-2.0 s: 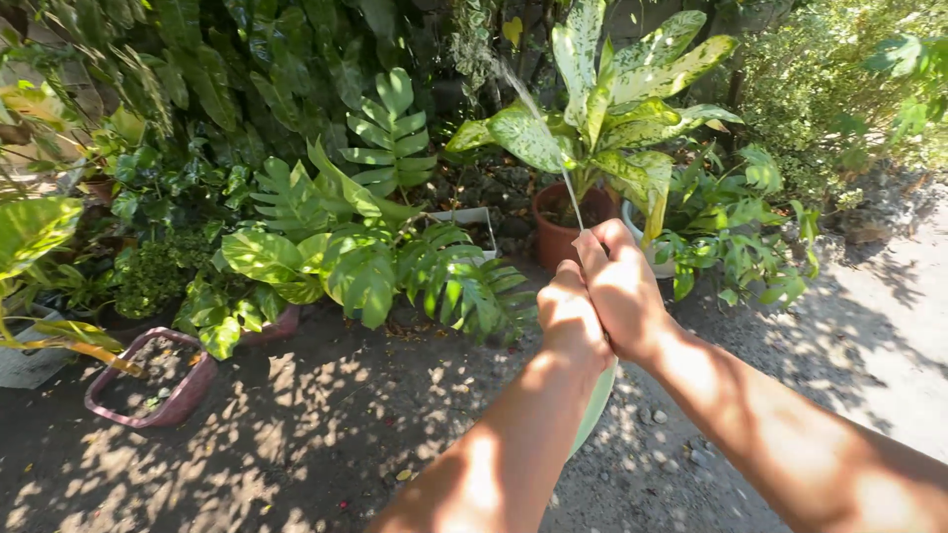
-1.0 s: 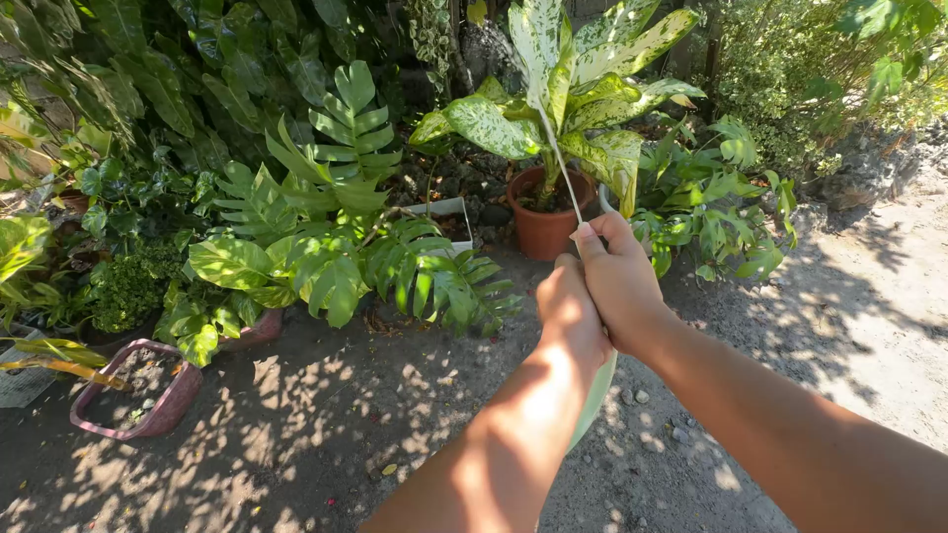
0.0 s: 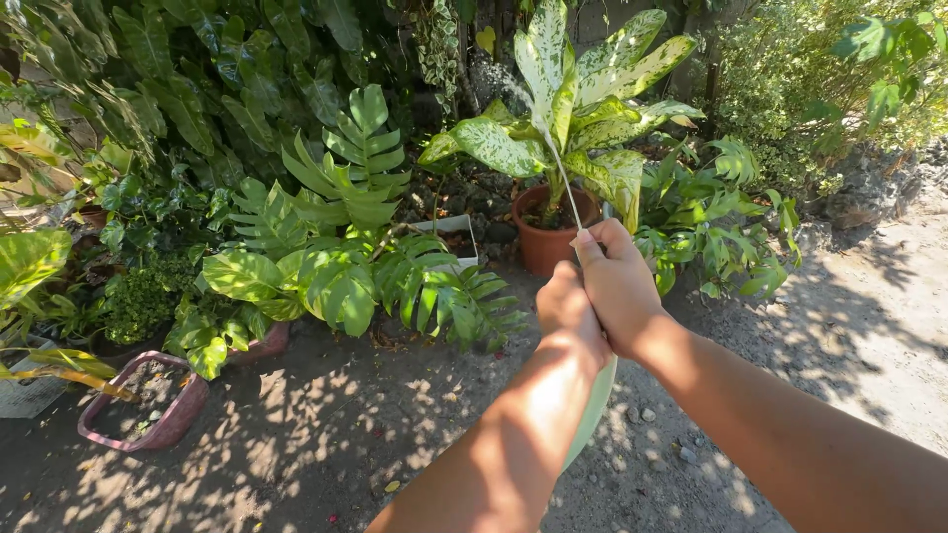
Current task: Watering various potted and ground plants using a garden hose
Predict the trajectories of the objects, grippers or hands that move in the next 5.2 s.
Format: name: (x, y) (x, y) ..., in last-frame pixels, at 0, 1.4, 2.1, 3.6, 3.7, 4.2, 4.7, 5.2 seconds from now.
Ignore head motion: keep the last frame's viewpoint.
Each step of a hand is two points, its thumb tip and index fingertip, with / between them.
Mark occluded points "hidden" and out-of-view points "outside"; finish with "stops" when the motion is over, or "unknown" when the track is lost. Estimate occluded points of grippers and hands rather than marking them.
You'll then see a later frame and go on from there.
light green garden hose: (597, 403) (622, 375) (684, 448) (844, 489) (840, 489) (829, 498) (781, 499) (773, 505)
left hand: (584, 267)/(604, 278) (652, 239)/(676, 258) (728, 304)/(747, 324) (892, 364)/(903, 383) (888, 365)/(899, 383) (874, 383)/(885, 401) (833, 388)/(845, 406) (832, 399)/(842, 416)
right hand: (591, 235)/(577, 244) (690, 224)/(674, 228) (705, 305)/(698, 313) (925, 338)/(900, 340) (924, 337)/(901, 339) (914, 346)/(890, 349) (850, 340)/(835, 345) (837, 338)/(828, 345)

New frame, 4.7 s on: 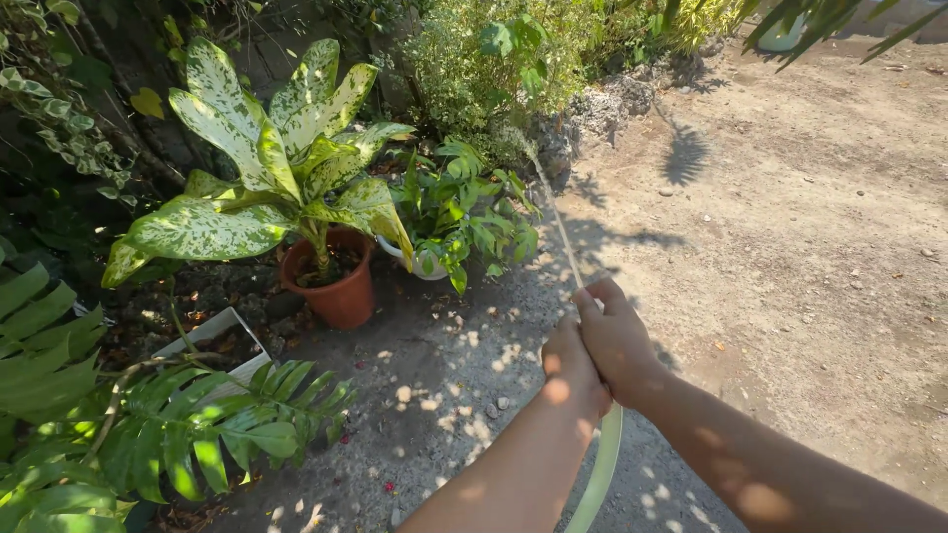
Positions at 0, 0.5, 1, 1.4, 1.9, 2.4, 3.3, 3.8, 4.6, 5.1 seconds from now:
light green garden hose: (607, 447) (606, 456) (612, 456) (619, 476) outside outside outside outside outside outside
left hand: (595, 327)/(608, 334) (598, 334)/(609, 341) (600, 341)/(611, 349) (608, 353)/(619, 360) (678, 426)/(688, 438) outside outside outside outside outside
right hand: (585, 295)/(579, 300) (576, 299)/(574, 305) (580, 301)/(577, 307) (592, 319)/(587, 327) (680, 396)/(677, 400) outside outside outside outside (511, 520)/(525, 525)

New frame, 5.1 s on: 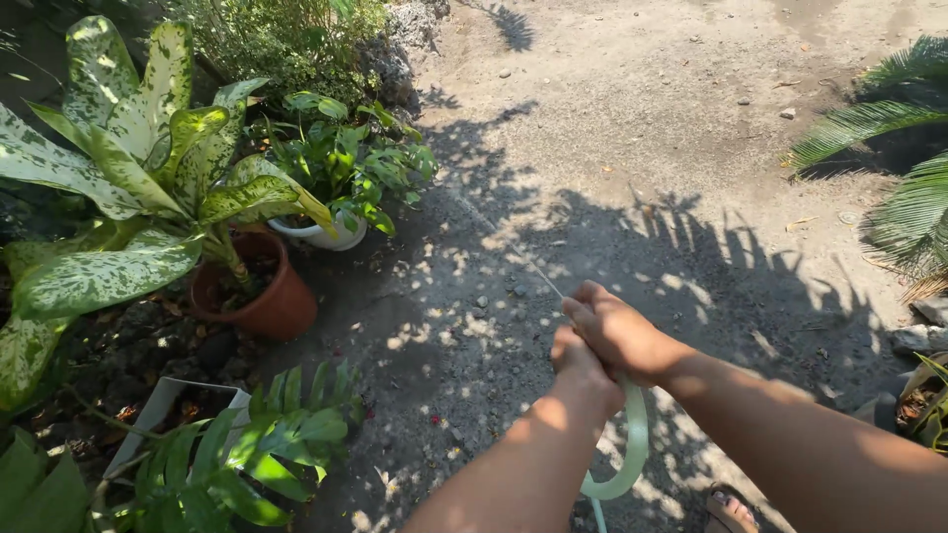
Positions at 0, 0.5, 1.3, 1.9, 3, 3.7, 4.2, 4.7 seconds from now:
light green garden hose: (635, 434) (709, 457) (834, 467) (882, 485) outside outside outside outside
left hand: (624, 327)/(636, 330) (793, 362)/(803, 381) outside outside outside outside outside outside
right hand: (565, 304)/(571, 311) (810, 333)/(800, 344) outside outside outside outside outside outside

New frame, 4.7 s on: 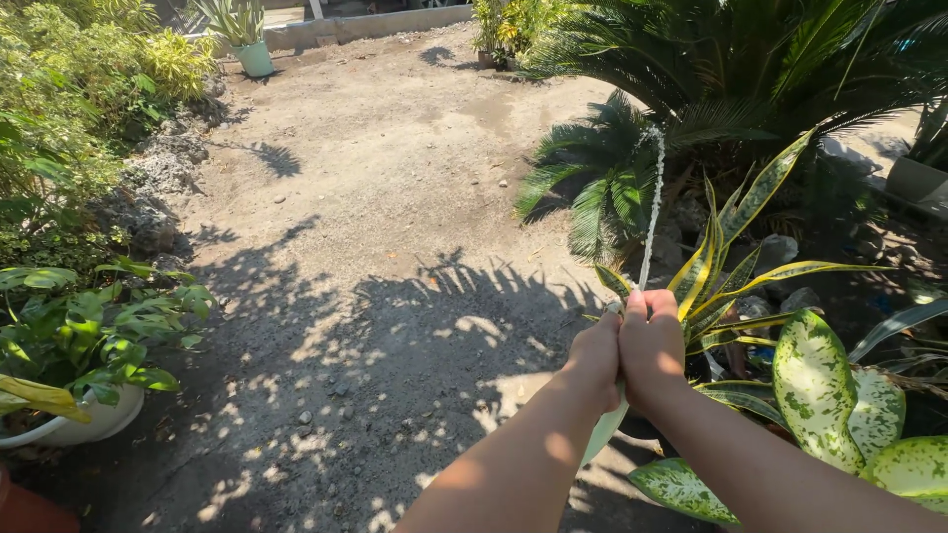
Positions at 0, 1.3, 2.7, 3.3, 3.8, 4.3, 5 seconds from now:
light green garden hose: (604, 429) (624, 437) (748, 492) (798, 494) (800, 507) (795, 504) (787, 503)
left hand: (612, 323)/(626, 340) (639, 334)/(647, 351) (734, 366)/(746, 379) (757, 364)/(764, 380) (760, 374)/(768, 386) (752, 372)/(767, 380) (747, 375)/(761, 386)
right hand: (637, 297)/(630, 304) (667, 307)/(660, 316) (751, 330)/(736, 338) (793, 331)/(771, 338) (795, 339)/(772, 346) (778, 338)/(758, 344) (764, 339)/(748, 345)

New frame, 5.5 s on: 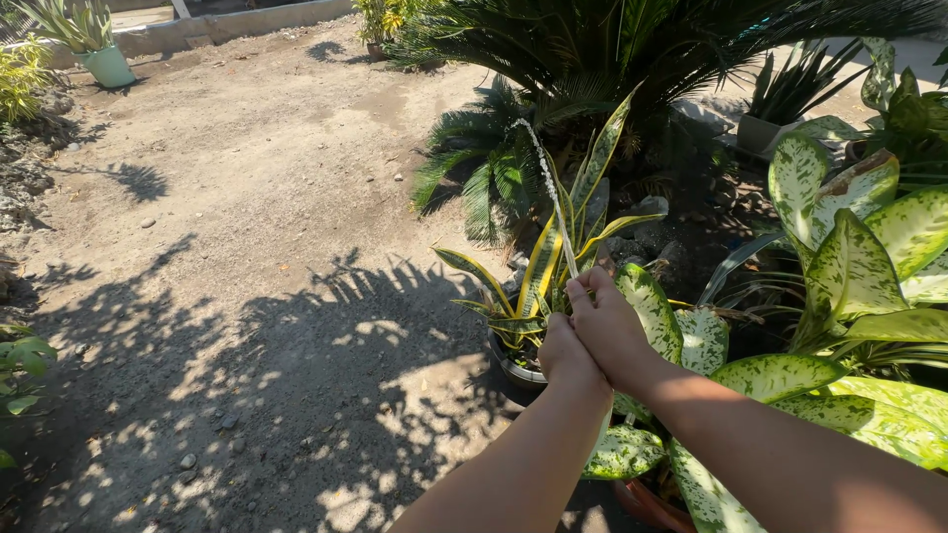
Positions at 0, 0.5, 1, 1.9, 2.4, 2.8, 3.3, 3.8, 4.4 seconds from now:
light green garden hose: (603, 431) (613, 428) (624, 426) (626, 424) (605, 412) (535, 395) (452, 443) outside outside
left hand: (569, 333)/(582, 338) (586, 320)/(595, 328) (603, 317)/(610, 324) (611, 312)/(618, 319) (583, 305)/(593, 312) (514, 294)/(527, 300) (449, 337)/(463, 344) (447, 439)/(460, 454) (440, 508)/(451, 531)
right hand: (579, 286)/(571, 296) (595, 278)/(587, 287) (604, 275)/(599, 287) (611, 275)/(608, 284) (583, 262)/(579, 273) (511, 250)/(511, 259) (459, 294)/(462, 302) (460, 415)/(459, 425) (439, 483)/(437, 494)

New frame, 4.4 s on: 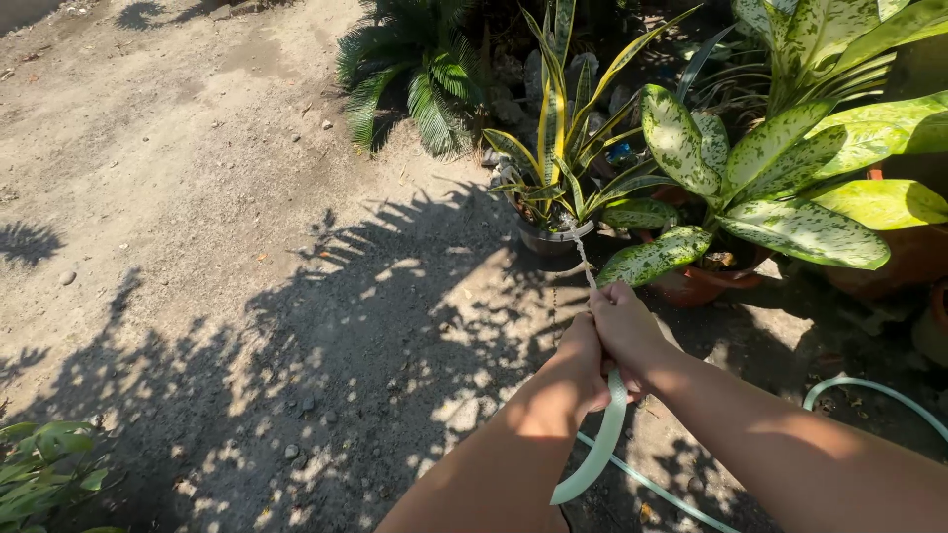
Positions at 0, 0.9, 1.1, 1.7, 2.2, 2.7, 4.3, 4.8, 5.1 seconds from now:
light green garden hose: (607, 432) (608, 460) (586, 462) (550, 462) (549, 457) (552, 460) (507, 504) (490, 502) (494, 503)
left hand: (585, 328)/(605, 336) (596, 354)/(616, 370) (584, 346)/(578, 372) (558, 432)/(559, 371) (570, 430)/(566, 343) (545, 336)/(555, 354) (486, 369)/(508, 384) (461, 361)/(483, 373) (468, 370)/(489, 383)
right hand: (597, 295)/(592, 309) (593, 321)/(588, 335) (578, 318)/(568, 334) (522, 308)/(522, 314) (519, 307)/(521, 316) (532, 309)/(536, 321) (447, 353)/(468, 355) (442, 353)/(457, 354) (450, 354)/(466, 358)

